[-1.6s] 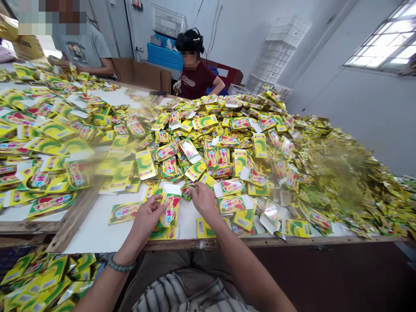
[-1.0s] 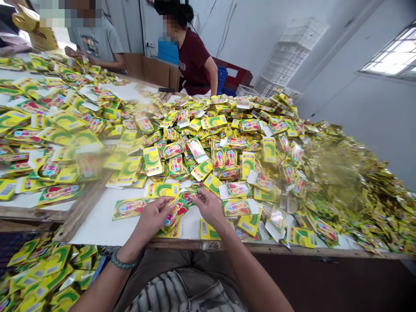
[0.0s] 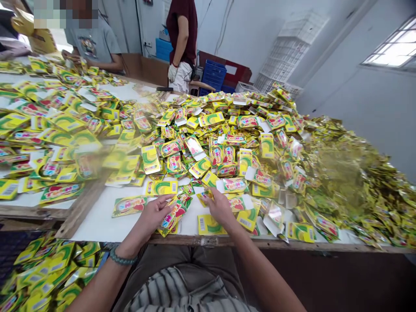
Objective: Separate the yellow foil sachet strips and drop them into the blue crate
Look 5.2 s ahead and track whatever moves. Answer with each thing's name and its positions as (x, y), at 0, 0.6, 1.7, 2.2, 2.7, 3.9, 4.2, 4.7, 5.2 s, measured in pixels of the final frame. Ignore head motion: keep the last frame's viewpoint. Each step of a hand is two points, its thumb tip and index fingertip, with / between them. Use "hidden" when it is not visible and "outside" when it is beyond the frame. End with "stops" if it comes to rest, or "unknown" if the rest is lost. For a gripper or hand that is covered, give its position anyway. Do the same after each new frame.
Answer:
yellow candy box: (173, 215) (173, 220) (68, 149) hidden hidden hidden hidden hidden hidden
yellow candy box: hidden hidden hidden (180, 208) (172, 200) (165, 209) (159, 211) (162, 216) (163, 216)
yellow foil sachet: (205, 197) (183, 201) hidden hidden hidden hidden hidden hidden hidden
green foil sachet: hidden hidden hidden hidden hidden (187, 190) (192, 186) (181, 199) (175, 202)
left hand: (180, 203)/(178, 196) (181, 208)/(181, 198) (113, 164)/(82, 150) (183, 200)/(184, 200) (172, 199)/(166, 196) (167, 212)/(166, 195) (163, 208)/(162, 194) (168, 210)/(171, 198) (173, 209)/(172, 197)
right hand: (205, 196)/(203, 191) (184, 200)/(184, 201) (216, 186)/(215, 172) (191, 208)/(186, 202) (210, 188)/(210, 189) (189, 192)/(186, 187) (191, 186)/(190, 184) (182, 196)/(182, 198) (181, 200)/(180, 204)

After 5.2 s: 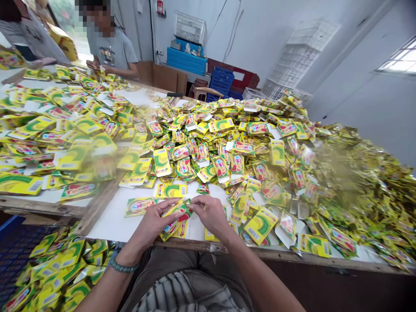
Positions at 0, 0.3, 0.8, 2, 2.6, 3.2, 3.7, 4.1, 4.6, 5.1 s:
yellow candy box: (175, 219) (175, 223) (136, 165) hidden hidden hidden hidden hidden hidden hidden
yellow candy box: hidden hidden hidden (165, 201) (176, 196) (184, 205) (189, 215) (193, 204) (183, 208) (168, 214)
green foil sachet: (203, 188) (203, 188) (203, 188) (204, 194) (201, 193) (205, 191) (206, 198) hidden hidden hidden
left hand: (185, 212)/(183, 201) (186, 214)/(186, 204) (138, 163)/(134, 157) (163, 196)/(159, 177) (178, 193)/(173, 185) (193, 199)/(191, 188) (199, 203)/(197, 198) (193, 195)/(193, 194) (189, 197)/(183, 193) (173, 202)/(168, 196)
right hand: (192, 204)/(191, 208) (193, 206)/(190, 206) (190, 209)/(190, 201) (208, 198)/(204, 197) (204, 193)/(199, 191) (207, 185)/(209, 190) (204, 195)/(207, 196) (255, 154)/(245, 137) (260, 144)/(259, 131) (211, 199)/(197, 188)

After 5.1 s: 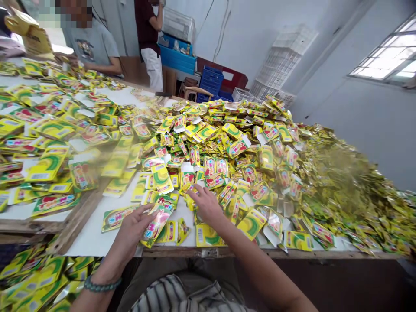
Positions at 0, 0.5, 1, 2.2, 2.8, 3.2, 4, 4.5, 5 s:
yellow candy box: (157, 223) (163, 224) (165, 224) (168, 233) (171, 236) (168, 237) hidden hidden hidden
yellow foil sachet: hidden (196, 200) (199, 198) (185, 209) (185, 218) (182, 221) hidden hidden hidden
left hand: (162, 211)/(156, 203) (169, 213)/(165, 204) (172, 214)/(167, 206) (177, 219)/(176, 210) (181, 223)/(180, 212) (178, 227)/(178, 215) unknown
right hand: (201, 204)/(187, 192) (197, 189)/(195, 189) (202, 190)/(198, 190) (186, 210)/(185, 202) (188, 220)/(191, 222) (184, 223)/(181, 223) (183, 188)/(180, 183) (197, 180)/(194, 183) (201, 156)/(196, 154)

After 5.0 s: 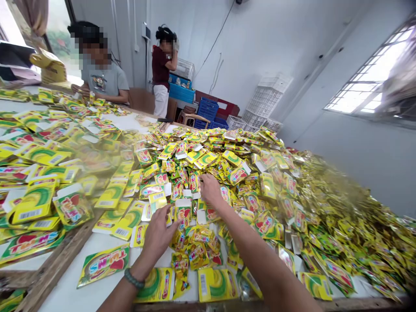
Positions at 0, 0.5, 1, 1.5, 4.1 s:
yellow candy box: hidden (185, 209) (172, 254) (174, 282) hidden
green foil sachet: hidden (208, 177) (195, 230) (195, 259) hidden
left hand: (178, 216)/(174, 208) (189, 211)/(184, 209) (177, 246)/(172, 237) (185, 269)/(183, 253) unknown
right hand: (202, 183)/(197, 181) (208, 175)/(209, 179) (200, 228)/(198, 222) (194, 253)/(192, 256) (205, 237)/(208, 227)

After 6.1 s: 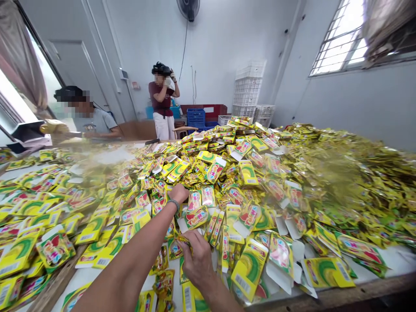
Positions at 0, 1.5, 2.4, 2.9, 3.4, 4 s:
yellow candy box: (75, 298) (75, 298) (78, 300) (82, 293) (109, 296) (102, 304)
yellow foil sachet strip: hidden (157, 254) (137, 288) (157, 268) (146, 256) (137, 258)
right hand: (185, 242)/(180, 241) (159, 252)/(163, 248) (131, 297)/(137, 291) (152, 267)/(155, 259) (136, 261)/(140, 253) (139, 264)/(135, 251)

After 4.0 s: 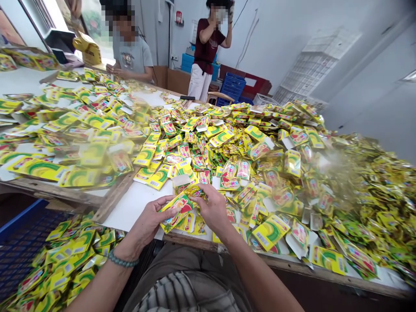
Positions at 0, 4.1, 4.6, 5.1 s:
yellow candy box: hidden (143, 148) (147, 146) (141, 160)
left hand: (180, 209)/(181, 199) (139, 125)/(134, 126) (155, 147)/(144, 147) (150, 158)/(148, 155)

